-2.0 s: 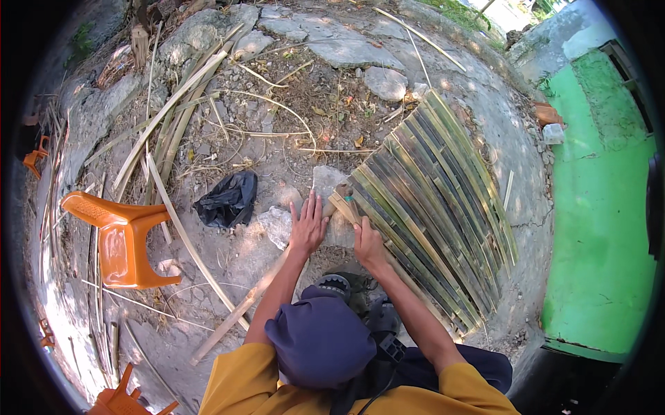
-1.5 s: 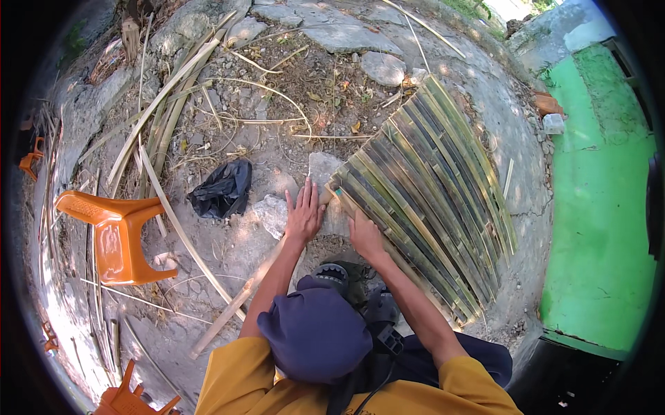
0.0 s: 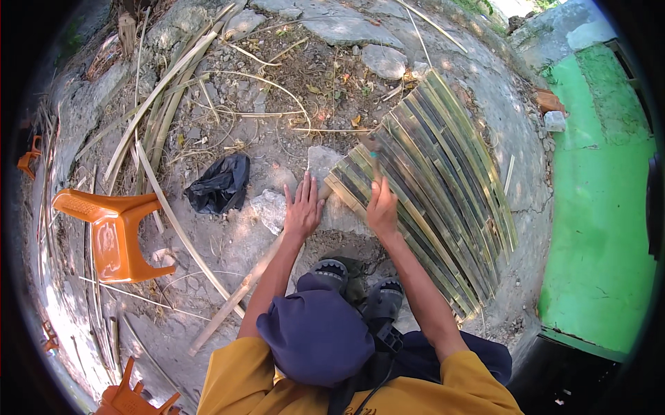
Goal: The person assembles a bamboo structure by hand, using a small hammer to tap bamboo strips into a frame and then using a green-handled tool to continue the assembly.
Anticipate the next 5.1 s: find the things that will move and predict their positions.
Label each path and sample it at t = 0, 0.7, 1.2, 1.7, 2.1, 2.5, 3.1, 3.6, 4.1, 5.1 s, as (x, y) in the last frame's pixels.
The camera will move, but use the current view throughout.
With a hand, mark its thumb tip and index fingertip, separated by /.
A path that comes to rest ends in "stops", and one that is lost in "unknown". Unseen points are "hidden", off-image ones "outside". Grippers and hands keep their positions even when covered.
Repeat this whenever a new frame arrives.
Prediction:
small hammer with teal-trimmed handle: (376, 169) (356, 179) (463, 216) (428, 279) stops
left hand: (322, 199)/(313, 175) (321, 201)/(313, 178) (325, 198)/(316, 170) (336, 184)/(333, 157) (330, 186)/(330, 163) (330, 186)/(331, 163) (331, 186)/(331, 163) (333, 185)/(333, 163) (333, 183)/(335, 164) (332, 183)/(339, 165)
right hand: (369, 184)/(371, 189) (360, 188)/(362, 193) (466, 230)/(467, 237) (424, 285)/(418, 290) stops

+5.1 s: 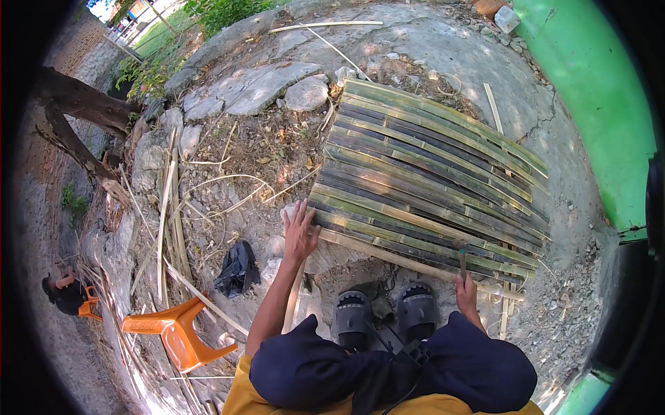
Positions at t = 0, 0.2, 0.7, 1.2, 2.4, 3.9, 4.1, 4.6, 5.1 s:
small hammer with teal-trimmed handle: (462, 265) (463, 264) (465, 264) (465, 263) (353, 223) (338, 231) (349, 215) (343, 212) (341, 196)
left hand: (318, 225)/(315, 207) (317, 225)/(314, 207) (318, 225)/(318, 207) (318, 225)/(317, 206) (329, 228)/(302, 212) (328, 236)/(300, 216) (329, 233)/(301, 214) stops
right hand: (459, 273)/(458, 276) (459, 272)/(459, 275) (461, 271)/(460, 276) (460, 271)/(460, 276) (363, 223)/(363, 214) (350, 228)/(352, 219) (360, 216)/(362, 210) (355, 213)/(358, 207) (351, 206)/(358, 200)

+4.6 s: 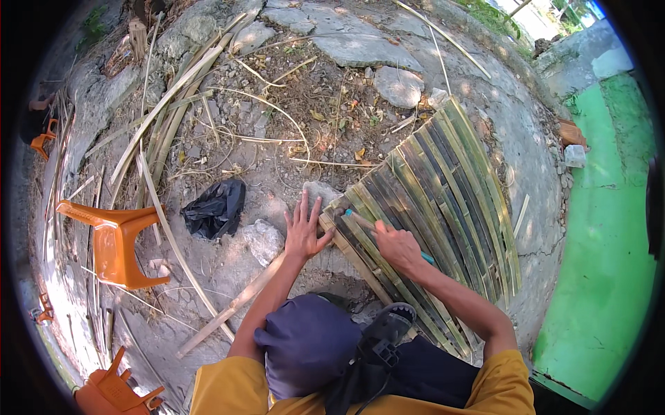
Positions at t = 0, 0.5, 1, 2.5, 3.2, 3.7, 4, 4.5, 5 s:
small hammer with teal-trimmed handle: (365, 223) (372, 207) (353, 183) (363, 216) (367, 226) (357, 243) (370, 228) (354, 243) (363, 224)
right hand: (375, 232)/(381, 228) (376, 223)/(385, 221) (344, 206)/(358, 197) (370, 222)/(379, 218) (374, 233)/(382, 228) (367, 247)/(375, 241) (377, 235)/(385, 229) (367, 241)/(374, 235) (368, 233)/(376, 229)

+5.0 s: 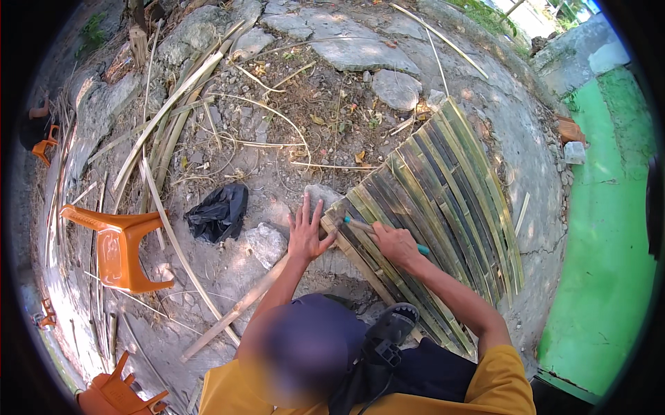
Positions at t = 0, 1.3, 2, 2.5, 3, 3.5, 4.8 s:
small hammer with teal-trimmed handle: (364, 227) (378, 215) (403, 225) (378, 237) (352, 246) (355, 245) (346, 259)
bamboo slat panel on wooden frame: (439, 220) (439, 220) (432, 240) (431, 233) (433, 225) stops
left hand: (335, 231)/(319, 197) (333, 230)/(319, 202) (316, 244)/(301, 242) (307, 256)/(295, 243) (333, 247)/(314, 212) (338, 246)/(321, 200) (338, 245)/(333, 204)
right hand: (369, 236)/(377, 231) (385, 225)/(392, 222) (408, 237)/(415, 236) (385, 248)/(393, 245) (363, 252)/(370, 244) (365, 255)/(370, 247) (365, 254)/(367, 251)

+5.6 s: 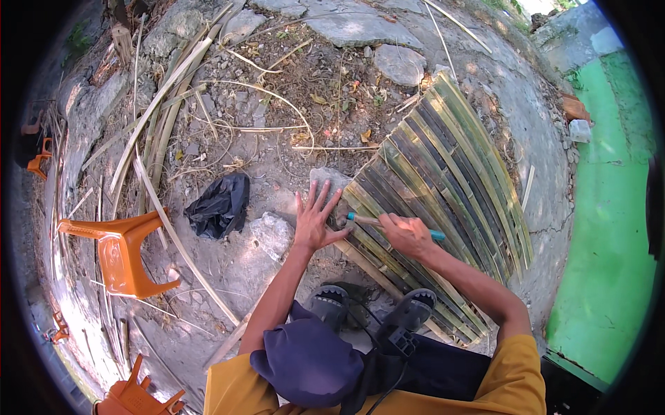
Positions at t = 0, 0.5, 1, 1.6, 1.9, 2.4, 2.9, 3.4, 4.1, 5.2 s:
small hammer with teal-trimmed handle: (368, 221) (363, 237) (368, 225) (366, 227) (366, 222) (408, 210) (463, 270) (443, 287) (435, 289) (432, 289)
right hand: (386, 228)/(387, 226) (384, 230)/(384, 228) (384, 227)/(387, 224) (382, 232)/(385, 228) (382, 227)/(385, 223) (414, 222)/(419, 219) (461, 277)/(466, 280) (441, 297)/(446, 303) (433, 298)/(437, 304) (430, 300)/(435, 304)

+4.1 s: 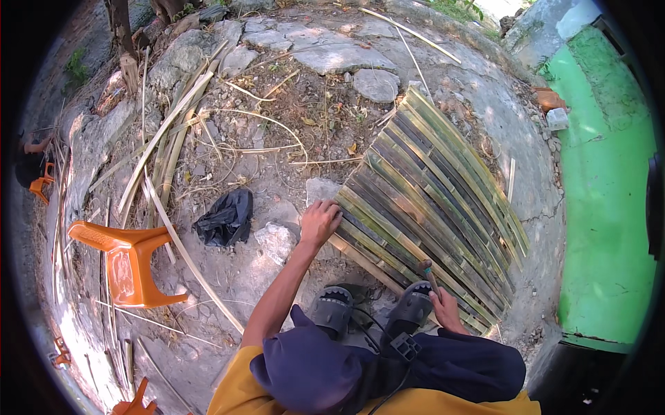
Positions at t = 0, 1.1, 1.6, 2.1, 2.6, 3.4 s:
left hand: (340, 213)/(336, 209) (338, 222)/(336, 208) (336, 228)/(337, 209) stops

